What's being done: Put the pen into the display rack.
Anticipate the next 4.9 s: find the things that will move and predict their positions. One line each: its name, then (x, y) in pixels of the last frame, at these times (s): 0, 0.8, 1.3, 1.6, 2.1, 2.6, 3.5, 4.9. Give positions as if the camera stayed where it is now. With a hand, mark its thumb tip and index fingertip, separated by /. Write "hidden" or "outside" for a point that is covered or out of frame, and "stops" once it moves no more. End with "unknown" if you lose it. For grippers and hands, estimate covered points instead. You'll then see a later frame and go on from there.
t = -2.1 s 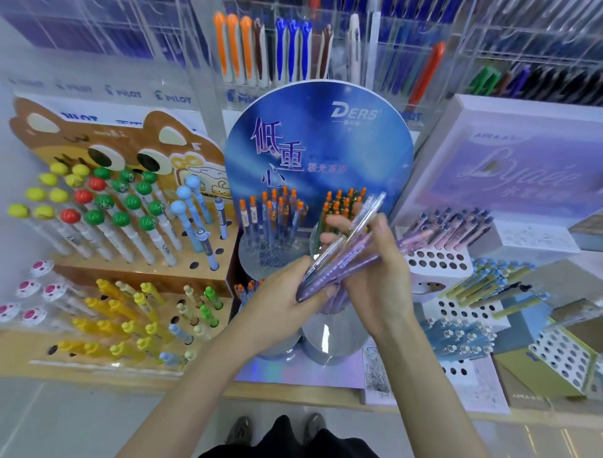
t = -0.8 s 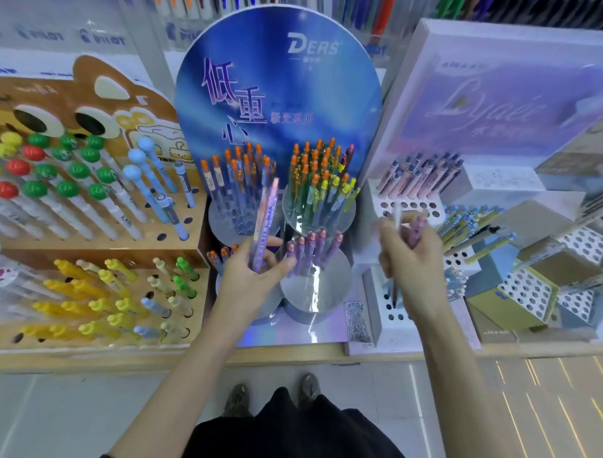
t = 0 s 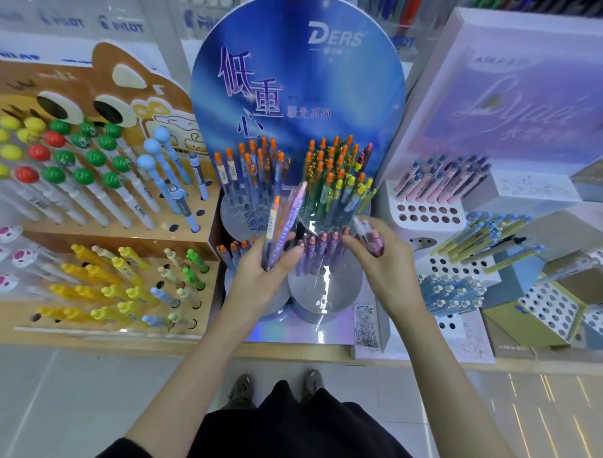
small bunch of mixed pens: (281, 229) (279, 243) (279, 243) (278, 243) (278, 241) (279, 240) (278, 240) (277, 245)
purple pen: (347, 238) (369, 249) (360, 248) (341, 248) (342, 247) (349, 253) (348, 250) (357, 246)
purple pen: (375, 243) (423, 241) (399, 240) (376, 254) (371, 254) (385, 248) (380, 261) (391, 254)
blue pen with orange top: (270, 231) (280, 238) (280, 239) (279, 238) (279, 237) (280, 236) (280, 236) (277, 242)
clear pen: (363, 231) (407, 233) (387, 231) (362, 238) (359, 238) (373, 241) (371, 248) (376, 248)
right hand: (343, 234)/(348, 229) (386, 229)/(416, 263) (373, 228)/(388, 250) (354, 240)/(355, 231) (352, 243)/(357, 238) (359, 241)/(363, 246) (358, 247)/(362, 246) (358, 253)/(365, 239)

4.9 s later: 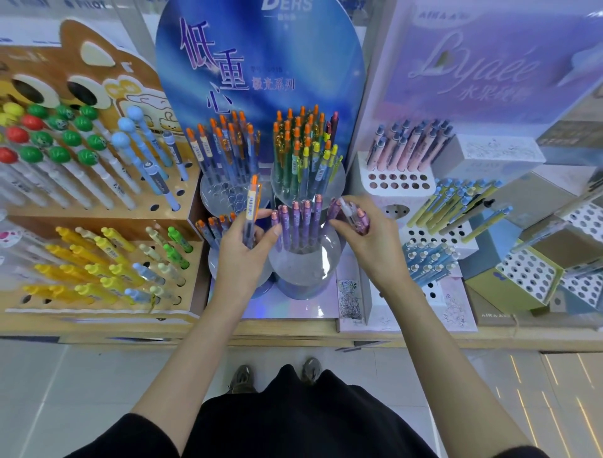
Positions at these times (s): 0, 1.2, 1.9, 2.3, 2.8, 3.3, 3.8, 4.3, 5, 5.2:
small bunch of mixed pens: (251, 215) (223, 233) (199, 235) (191, 233) (194, 233) (190, 233) (196, 227) (188, 240) (157, 223) (160, 217)
purple pen: (363, 221) (290, 232) (300, 223) (285, 228) (288, 230) (279, 234) hidden hidden hidden hidden
blue pen with orange top: (251, 212) (221, 226) (187, 228) (171, 226) (175, 225) (172, 224) (183, 221) (193, 223) (235, 225) (227, 231)
clear pen: (349, 215) (257, 232) (215, 228) (208, 224) (211, 223) (210, 223) (211, 219) hidden hidden hidden
left hand: (275, 223)/(273, 210) (251, 246)/(254, 255) (211, 236)/(232, 244) (205, 238)/(221, 237) (206, 237)/(220, 235) (205, 236)/(219, 237) (205, 232)/(220, 245) (184, 216)/(220, 243) (182, 245)/(174, 237) (184, 239)/(177, 229)
right hand: (331, 221)/(338, 208) (258, 199)/(260, 221) (298, 218)/(302, 238) (281, 226)/(283, 232) (286, 226)/(288, 234) (267, 231)/(282, 240) (216, 210)/(215, 210) (198, 198)/(190, 194) (254, 209)/(244, 197) (245, 218)/(235, 208)

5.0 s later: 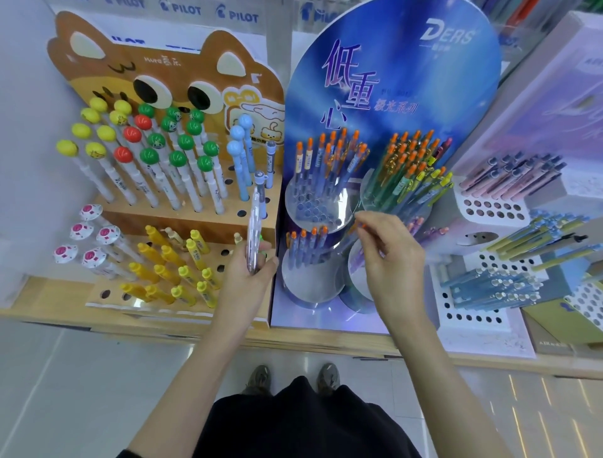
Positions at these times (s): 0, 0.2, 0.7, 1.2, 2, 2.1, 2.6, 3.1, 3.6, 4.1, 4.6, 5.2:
small bunch of mixed pens: (254, 231) (258, 226) (255, 221) (268, 220) (266, 219) (265, 219) (268, 216) (271, 218) (274, 218) (344, 228) (349, 229) (368, 235)
purple pen: (431, 237) (431, 237) (431, 237) (431, 237) (431, 237) (431, 237) (431, 237) (431, 237) (431, 237) (431, 237) (422, 235) (419, 231)
blue pen with orange top: (341, 242) (326, 246) (325, 244) (327, 245) (328, 246) (328, 246) (328, 251) (330, 252) hidden hidden hidden hidden
left hand: (274, 255)/(272, 248) (277, 249)/(276, 240) (277, 244)/(273, 234) (287, 241)/(285, 235) (284, 239)/(283, 236) (284, 239)/(282, 236) (287, 237)/(285, 234) (290, 239)/(288, 235) (286, 230)/(295, 226) (366, 257)/(354, 246) (370, 249)/(364, 248) (396, 251)/(388, 239)
right hand: (363, 228)/(353, 216) (345, 235)/(337, 224) (345, 228)/(341, 221) (349, 234)/(341, 222) (357, 242)/(348, 239) (356, 240)/(348, 237) (351, 244)/(353, 249) (363, 252)/(354, 253) (340, 232)/(335, 226) (440, 237)/(454, 219) (421, 223)/(430, 224) (432, 235)/(435, 212)

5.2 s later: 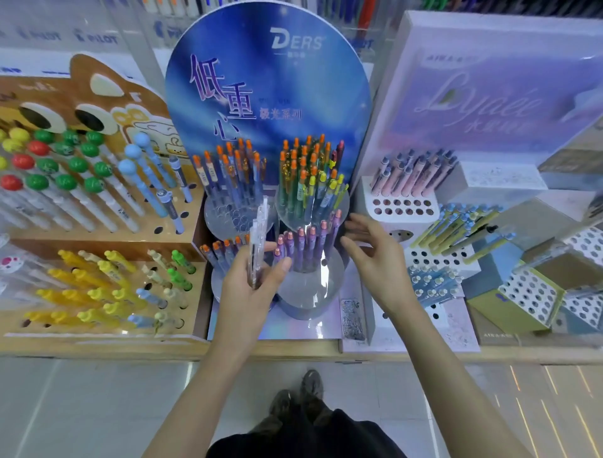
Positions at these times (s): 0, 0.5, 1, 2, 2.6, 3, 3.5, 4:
clear pen: hidden hidden hidden (566, 325) (584, 266) (576, 266) (562, 258) (558, 257)
clear pen: hidden hidden hidden (481, 275) (547, 266) (538, 258) (528, 263) (538, 265)
left hand: (287, 258)/(280, 246) (281, 259)/(279, 252) (283, 255)/(279, 247) (512, 284)/(489, 295) (540, 263)/(551, 264) (534, 258)/(539, 256) (532, 268)/(526, 263) (542, 272)/(536, 272)
right hand: (343, 237)/(346, 214) (337, 238)/(334, 226) (338, 237)/(338, 229) outside/(599, 315) (601, 262)/(592, 263) (579, 267)/(577, 263) (555, 258)/(567, 266) (563, 253)/(552, 259)

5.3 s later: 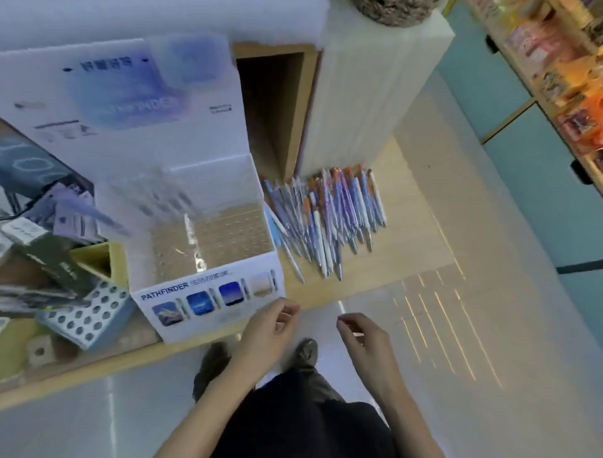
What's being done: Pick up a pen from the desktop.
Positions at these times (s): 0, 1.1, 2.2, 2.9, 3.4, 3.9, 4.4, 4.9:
bunch of blue, orange and white pens: hidden (359, 189) (373, 187) (371, 199) (386, 188) (397, 188) (425, 210) (410, 213)
bunch of purple and white pens: hidden (353, 201) (353, 201) (353, 201) (353, 201) (353, 201) (360, 193) (367, 198)
left hand: (298, 317)/(303, 312) (329, 188)/(272, 204) (316, 202)/(265, 201) (311, 203)/(275, 197) (319, 198)/(281, 189) (360, 213)/(345, 207) (379, 210)/(352, 191) (371, 213)/(352, 203)
right hand: (338, 325)/(332, 323) (340, 186)/(352, 190) (366, 187)/(366, 193) (358, 199)/(359, 195) (370, 178)/(376, 179) (383, 177)/(385, 178) (410, 202)/(414, 203) (397, 204)/(403, 205)

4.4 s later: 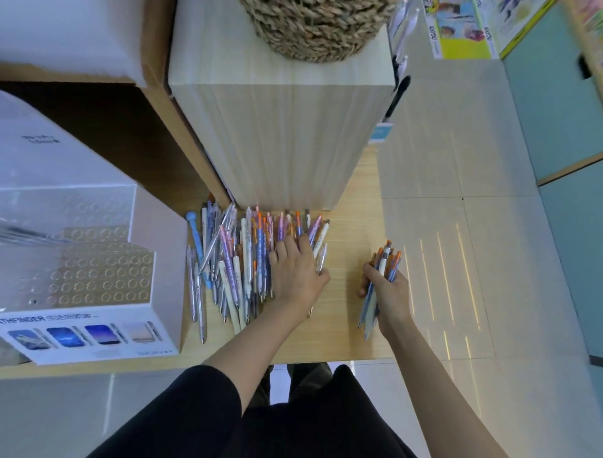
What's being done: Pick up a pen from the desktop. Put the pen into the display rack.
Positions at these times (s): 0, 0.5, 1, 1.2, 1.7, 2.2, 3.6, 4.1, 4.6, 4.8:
bunch of blue, orange and white pens: (379, 283) (360, 282) (349, 270) (345, 264) (343, 259) (312, 254) outside outside outside outside
bunch of purple and white pens: (309, 241) (318, 247) (310, 269) (303, 266) (290, 280) (252, 281) outside outside outside outside
white pen: hidden hidden hidden (318, 265) (317, 256) (286, 275) outside outside outside outside
left hand: (327, 267)/(300, 237) (316, 267)/(298, 249) (320, 285)/(309, 256) (316, 286)/(312, 262) (315, 286)/(314, 272) (285, 273)/(280, 263) outside outside outside outside
right hand: (364, 268)/(367, 272) (346, 267)/(351, 271) (328, 245)/(334, 259) (327, 238)/(334, 252) (324, 234)/(323, 235) (283, 237)/(292, 244) outside outside outside outside

